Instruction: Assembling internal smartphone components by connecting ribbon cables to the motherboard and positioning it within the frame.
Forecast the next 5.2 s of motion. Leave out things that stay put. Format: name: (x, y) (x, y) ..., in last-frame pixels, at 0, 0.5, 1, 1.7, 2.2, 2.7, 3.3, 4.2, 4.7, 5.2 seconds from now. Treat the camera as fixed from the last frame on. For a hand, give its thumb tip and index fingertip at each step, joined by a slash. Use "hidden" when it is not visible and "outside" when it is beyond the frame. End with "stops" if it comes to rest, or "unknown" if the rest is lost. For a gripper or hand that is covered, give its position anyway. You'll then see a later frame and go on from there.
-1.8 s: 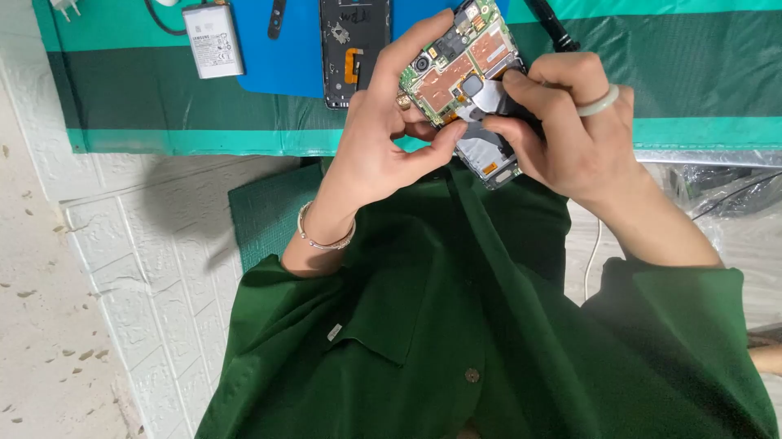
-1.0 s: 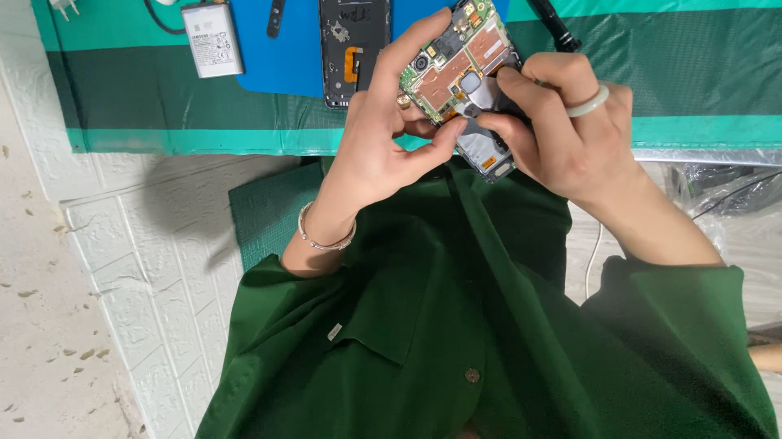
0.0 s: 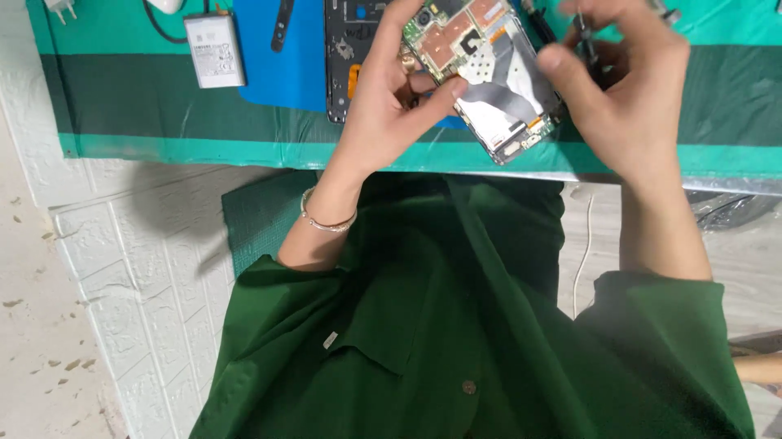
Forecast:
opened smartphone with exposed motherboard: (484, 71) (547, 44) (540, 52) (564, 23) outside outside (587, 3) (572, 153) (515, 202) (526, 211)
black ribbon cable with orange connectors: (496, 94) (541, 69) (534, 80) (557, 49) (551, 26) (540, 24) (561, 42) (542, 194) (494, 243) (496, 250)
small black square sensor module: (424, 91) (405, 86) (404, 109) (429, 77) (444, 57) stops
black pry tool with metal blade: (591, 55) (647, 50) (623, 75) (642, 65) (675, 70) stops
left hand: (460, 87)/(432, 1) (356, 24)/outside (314, 59)/(380, 6) (455, 13)/outside outside (426, 74)/(445, 90) (522, 188)/(538, 198) (485, 242)/(482, 197) (466, 209)/(475, 185) (463, 218)/(478, 189)
right hand: (547, 43)/(563, 16) (589, 58)/(600, 47) (576, 66)/(593, 68) (636, 45)/(669, 13) (591, 37)/(602, 39) (574, 38)/(592, 44) (624, 48)/(634, 56) (614, 170)/(616, 160) (564, 184)/(572, 174) (570, 187)/(579, 176)

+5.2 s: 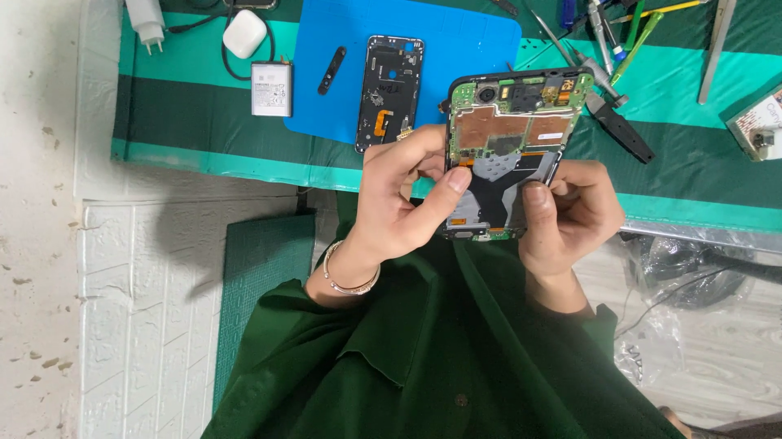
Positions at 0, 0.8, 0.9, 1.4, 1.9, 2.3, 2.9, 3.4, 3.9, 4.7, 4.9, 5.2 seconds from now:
opened smartphone with exposed motherboard: (507, 159) (508, 121) (505, 115) (528, 85) (518, 73) (512, 67) (545, 58) (551, 57) (538, 67) (541, 86) stops
black ribbon cable with orange connectors: (485, 191) (486, 151) (483, 146) (511, 109) (502, 94) (501, 87) (530, 66) (536, 60) (530, 73) (532, 87) (530, 87) (521, 88)
left hand: (460, 170)/(472, 147) (473, 136)/(472, 112) (471, 133)/(470, 119) (494, 158)/(504, 159) (502, 116)/(504, 106) (480, 92)/(505, 105) (514, 108)/(510, 104) (513, 121)/(513, 110) (519, 133)/(515, 117) (517, 129)/(523, 142) (532, 137)/(521, 148) (527, 135)/(518, 151)
right hand: (542, 180)/(548, 175) (542, 153)/(541, 158) (540, 147)/(538, 154) (557, 109)/(553, 122) (529, 63)/(536, 77) (518, 55)/(528, 67) (566, 59)/(571, 60) (565, 69)/(583, 82) (565, 73)/(579, 77) (562, 85)/(571, 91) (555, 89)/(564, 94) (545, 97)/(561, 104)

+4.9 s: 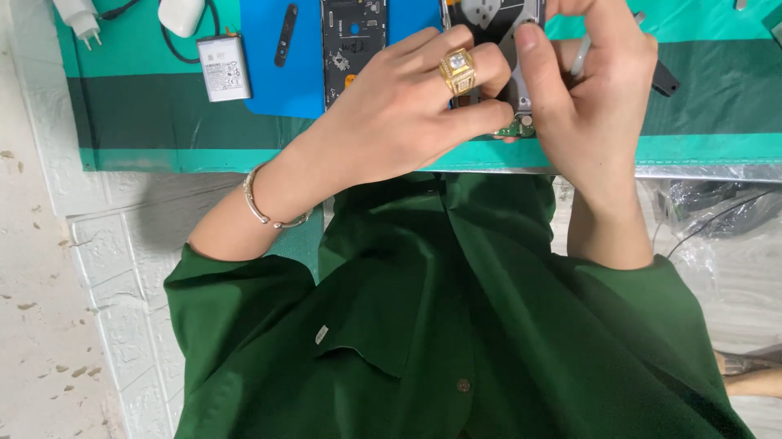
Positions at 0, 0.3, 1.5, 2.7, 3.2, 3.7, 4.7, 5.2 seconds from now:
opened smartphone with exposed motherboard: (495, 27) (490, 34) (543, 9) (577, 25) (601, 49) (566, 53) (553, 68) (584, 31)
black ribbon cable with orange connectors: (480, 35) (467, 38) (455, 34) hidden (395, 50) (376, 110) (455, 157) (384, 15)
left hand: (503, 95)/(489, 112) (496, 93)/(486, 116) (446, 102)/(444, 107) (377, 65)/(387, 32) (394, 73)/(366, 18) (388, 145)/(362, 152) (467, 235)/(462, 195) (407, 79)/(393, 27)
right hand: (531, 24)/(543, 30) (519, 37)/(539, 44) (589, 14)/(595, 18) (612, 65)/(623, 50) (663, 109)/(676, 74) (620, 119)/(627, 84) (593, 143)/(606, 107) (608, 26)/outside

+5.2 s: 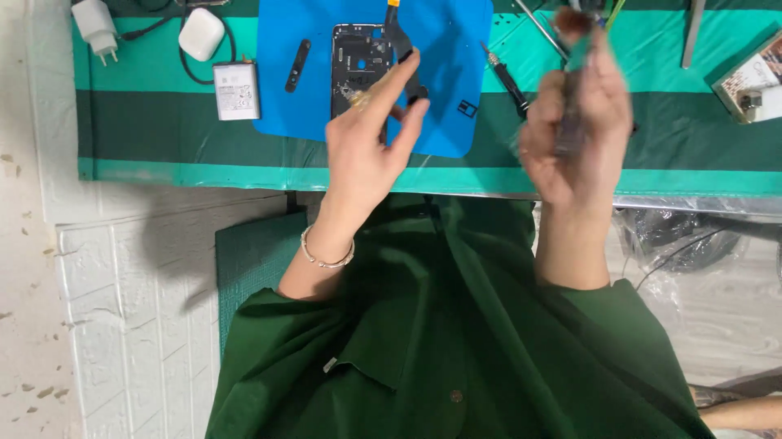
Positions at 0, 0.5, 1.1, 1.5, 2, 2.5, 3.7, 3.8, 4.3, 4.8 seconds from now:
opened smartphone with exposed motherboard: (574, 73) (564, 71) (532, 48) (531, 55) (531, 60) (504, 71) (489, 82) stops
black ribbon cable with orange connectors: (406, 51) (421, 67) (391, 56) (397, 60) (393, 62) (464, 99) (448, 67) (444, 62) (440, 61) (438, 59)
left hand: (421, 106)/(413, 61) (436, 117)/(430, 74) (417, 104)/(405, 63) (420, 109)/(410, 68) (419, 114)/(408, 74) (465, 171)/(476, 120) (444, 150)/(460, 91) (442, 146)/(457, 84) (436, 143)/(451, 84) (431, 136)/(448, 82)
right hand: (595, 69)/(565, 28) (572, 74)/(515, 57) (481, 142)/(551, 61) (485, 143)/(543, 71) (504, 142)/(560, 63) (501, 162)/(525, 74) (472, 166)/(504, 92) stops

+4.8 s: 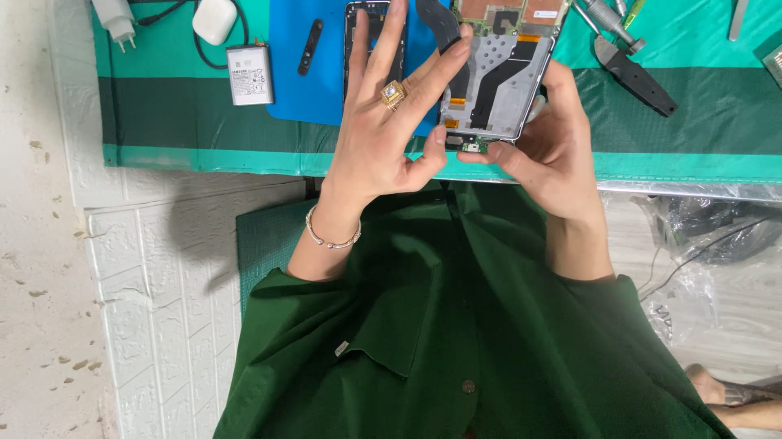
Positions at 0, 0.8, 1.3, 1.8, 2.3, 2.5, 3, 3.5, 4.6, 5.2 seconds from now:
opened smartphone with exposed motherboard: (502, 52) (499, 50) (502, 49) (498, 52) (508, 54) (509, 55) (540, 44) (534, 48) (502, 76) (530, 65)
black ribbon cable with orange connectors: (447, 32) (451, 73) (463, 70) (467, 86) (448, 87) (434, 83) (410, 83) (414, 93) (488, 119) (372, 63)
left hand: (441, 117)/(458, 57) (471, 145)/(466, 90) (474, 148)/(475, 87) (477, 152)/(478, 107) (469, 144)/(462, 101) (448, 139)/(450, 101) (428, 127)/(432, 99) (434, 141)/(433, 114) (491, 188)/(506, 150) (398, 107)/(398, 82)
right hand: (486, 148)/(521, 63) (486, 141)/(515, 59) (488, 138)/(518, 56) (506, 129)/(517, 58) (519, 120)/(525, 55) (524, 117)/(530, 55) (577, 108)/(558, 50) (548, 105)/(550, 57) (536, 126)/(521, 84) (556, 114)/(555, 77)

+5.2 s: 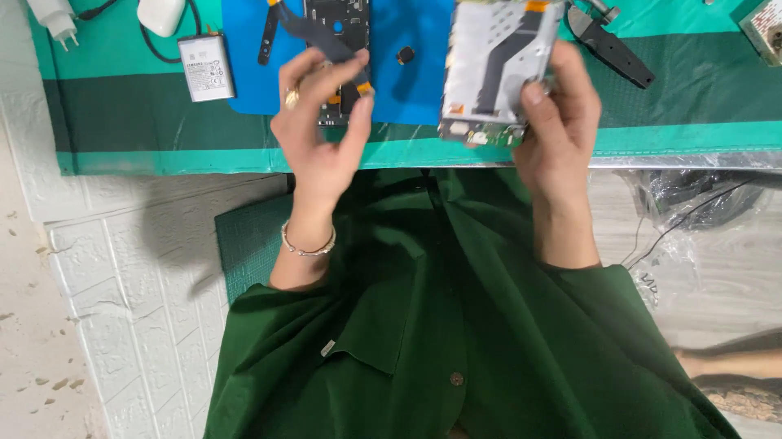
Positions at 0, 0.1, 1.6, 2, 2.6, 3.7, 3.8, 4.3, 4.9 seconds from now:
opened smartphone with exposed motherboard: (501, 39) (530, 32) (382, 68) (383, 86) (424, 86) (335, 148) (335, 183) (362, 188) (356, 191)
black ribbon cable with orange connectors: (328, 45) (343, 57) hidden hidden hidden (419, 53) stops
left hand: (363, 92)/(362, 64) (382, 97)/(377, 67) (441, 195)/(401, 170) (448, 210)/(392, 204) (462, 201)/(390, 192) (453, 180)/(437, 160) (451, 179)/(446, 156) stops
right hand: (531, 90)/(528, 50) (553, 73)/(563, 23) (488, 174)/(514, 168) (493, 177)/(506, 171) (475, 168)/(502, 154) (457, 169)/(474, 153) (458, 173)/(471, 154) (460, 150)/(465, 143) (462, 156)/(463, 150)

